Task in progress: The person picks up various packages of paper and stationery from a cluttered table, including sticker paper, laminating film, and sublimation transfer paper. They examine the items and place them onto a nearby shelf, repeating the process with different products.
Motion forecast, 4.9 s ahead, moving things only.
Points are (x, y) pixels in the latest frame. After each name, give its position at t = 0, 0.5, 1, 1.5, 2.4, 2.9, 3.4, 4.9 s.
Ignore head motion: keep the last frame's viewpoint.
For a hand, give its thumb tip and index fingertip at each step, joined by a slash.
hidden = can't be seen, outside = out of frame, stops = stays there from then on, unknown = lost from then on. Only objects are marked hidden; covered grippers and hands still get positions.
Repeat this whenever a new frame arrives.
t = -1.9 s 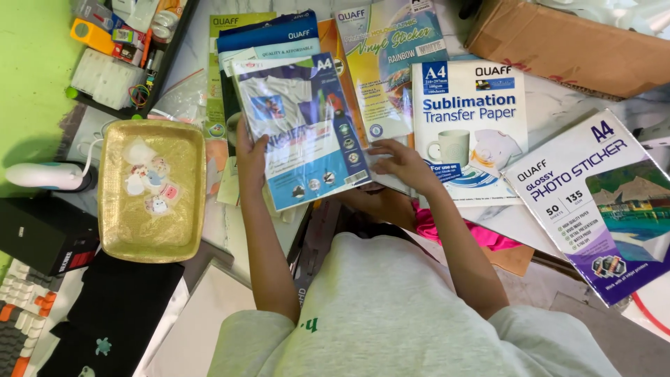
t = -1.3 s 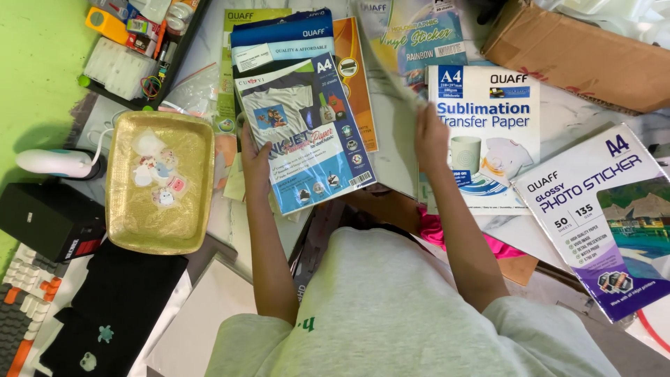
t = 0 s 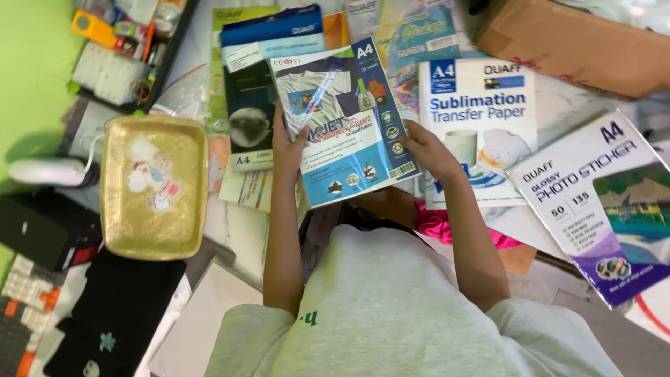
blue inkjet T-shirt transfer paper pack: (344, 123) (419, 114) (407, 105) (416, 103) (416, 103) (416, 103) (416, 103) (400, 101)
purple and white glossy photo sticker pack: (605, 205) (605, 205) (648, 223) (551, 177) (547, 172) (564, 164) (589, 169) (589, 169)
left hand: (310, 128)/(282, 100) (388, 116)/(365, 83) (359, 100)/(359, 75) (470, 169)/(475, 151) (476, 162)/(476, 146) (454, 171)/(457, 160) (396, 169)/(407, 140) (400, 149)/(399, 139)
right hand: (399, 141)/(393, 126) (499, 169)/(507, 150) (588, 227)/(602, 208) (514, 191)/(525, 175) (619, 215)/(628, 200) (639, 213)/(667, 197) (460, 220)/(459, 183) (448, 198)/(454, 165)

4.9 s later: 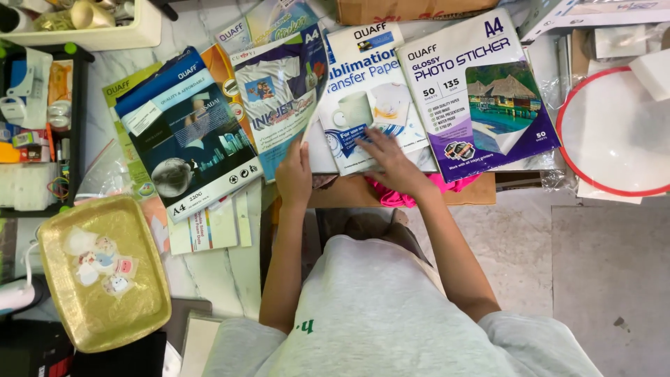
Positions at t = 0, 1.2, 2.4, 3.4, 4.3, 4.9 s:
blue inkjet T-shirt transfer paper pack: (278, 103) (299, 86) (287, 123) (183, 238) (195, 182) (195, 182)
dark blue calling card paper pack: (189, 134) (189, 134) (189, 134) (180, 104) (269, 90) (243, 90)
left hand: (305, 145)/(302, 137) (296, 155)/(295, 147) (263, 175)/(257, 159) (191, 289)/(171, 281) (190, 156)/(192, 140) (154, 106)/(133, 85)
right hand: (371, 171)/(360, 139) (368, 161)/(366, 140) (353, 138)/(340, 111) (240, 125)/(227, 107) (342, 119)/(342, 91) (360, 99)/(355, 69)

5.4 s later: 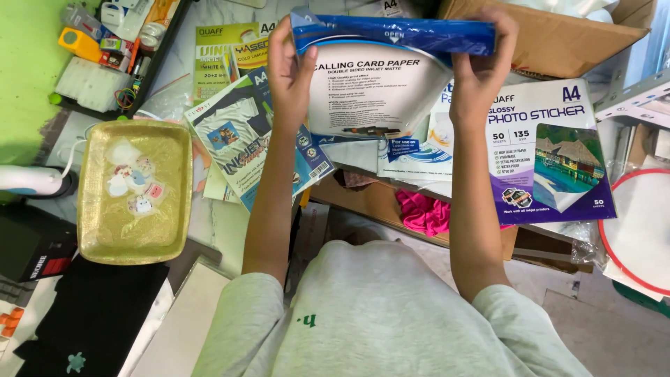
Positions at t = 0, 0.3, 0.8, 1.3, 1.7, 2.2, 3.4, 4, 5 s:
dark blue calling card paper pack: (379, 79) (384, 79) (373, 84) (420, 59) (529, 150) outside outside outside outside
left hand: (314, 47)/(299, 19) (304, 49)/(309, 38) (301, 56)/(302, 46) (423, 105)/(430, 86) (441, 113)/(442, 73) (617, 209)/(631, 188) outside outside outside
right hand: (455, 47)/(478, 20) (460, 48)/(464, 44) (446, 71)/(457, 45) (388, 121)/(414, 81) (603, 158)/(637, 135) outside outside outside outside

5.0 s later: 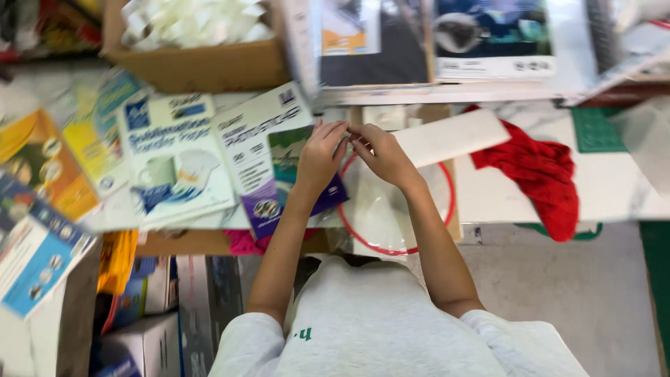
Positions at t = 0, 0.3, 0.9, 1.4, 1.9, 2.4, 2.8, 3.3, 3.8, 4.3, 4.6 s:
rainbow holographic vinyl sticker pack: (99, 131) (99, 131) (99, 131) (99, 131) (116, 124) (102, 114) (91, 123) (77, 185) (214, 193) (357, 166) (394, 117)
left hand: (344, 140)/(346, 124) (238, 183)/(232, 169) (164, 217)/(159, 206) (138, 199)/(140, 192) (128, 197)/(127, 188) (114, 194)/(126, 185) (68, 187)/(91, 172) (104, 218)/(102, 203) (200, 218)/(210, 211) (318, 168)/(326, 163) (351, 112)/(360, 110)
right hand: (353, 142)/(348, 128) (247, 191)/(235, 175) (167, 230)/(141, 203) (173, 211)/(167, 193) (141, 188)/(122, 170) (124, 126)/(124, 118) (140, 112)/(126, 104) (114, 189)/(102, 169) (258, 203)/(260, 193) (412, 211)/(417, 187) (447, 173)/(443, 156)

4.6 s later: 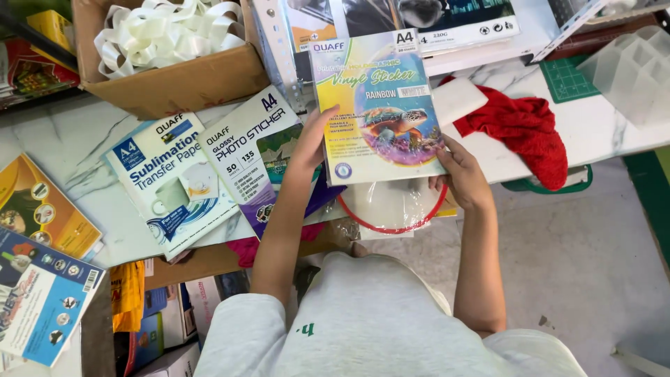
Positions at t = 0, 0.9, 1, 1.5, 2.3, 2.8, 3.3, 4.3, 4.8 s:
blue inkjet T-shirt transfer paper pack: (31, 298) (31, 298) (31, 298) (31, 298) (31, 298) (31, 298) (77, 282) (67, 327) (59, 332)
rainbow holographic vinyl sticker pack: (377, 107) (363, 1) outside outside (355, 28) (355, 28) hidden hidden hidden
orange Yasen laminating film pack: (37, 209) (37, 209) (37, 209) (37, 209) (37, 209) (37, 209) (87, 212) (99, 178) (97, 185)
left hand: (334, 110)/(341, 106) (344, 75)/(354, 52) (344, 69)/(353, 48) (350, 64)/(357, 43) (328, 116)/(328, 96) (172, 239)/(164, 232) (89, 317)/(42, 342) outside (53, 288)/(32, 287)
right hand: (439, 151)/(431, 135) (411, 46)/(420, 26) (406, 48)/(415, 28) (387, 59)/(379, 40) (338, 110)/(332, 93) (190, 247)/(165, 234) (131, 224)/(133, 204) (162, 174)/(163, 167) (173, 174)/(172, 167)

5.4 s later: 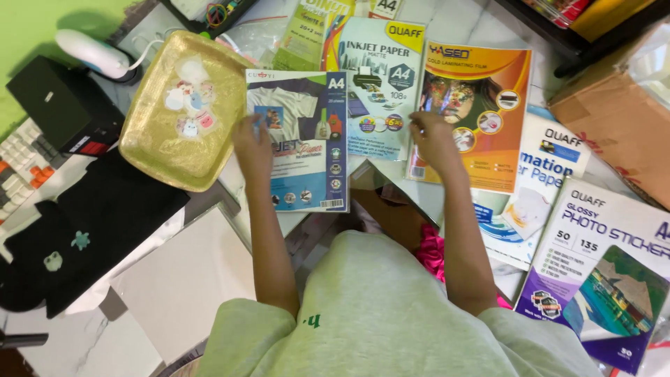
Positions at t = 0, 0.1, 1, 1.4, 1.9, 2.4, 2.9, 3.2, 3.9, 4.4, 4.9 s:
blue inkjet T-shirt transfer paper pack: (297, 141) (301, 138) (275, 163) (300, 146) (296, 142) (296, 142) (296, 142) (296, 142) (312, 198) (299, 137) (245, 160)
white and yellow matte inkjet paper pack: (374, 88) (376, 84) (386, 68) (360, 87) (360, 118) (365, 118) (363, 123) (362, 127) (306, 136) (384, 99) (366, 113)
left hand: (265, 124)/(260, 118) (241, 139)/(239, 136) (234, 181)/(233, 175) (281, 156)/(247, 127) (317, 193)/(323, 181) (323, 169)/(307, 153) (318, 174)/(317, 163) (317, 172)/(318, 165) (252, 192)/(254, 188) (268, 170)/(259, 166) (200, 209)/(192, 202)
right hand: (417, 126)/(417, 115) (386, 133)/(389, 115) (408, 109)/(410, 104) (390, 127)/(390, 118) (398, 204)/(386, 170) (389, 171)/(397, 169) (398, 159)/(407, 154) (399, 160)/(400, 140) (355, 169)/(354, 149) (417, 137)/(421, 115) (405, 152)/(406, 132)

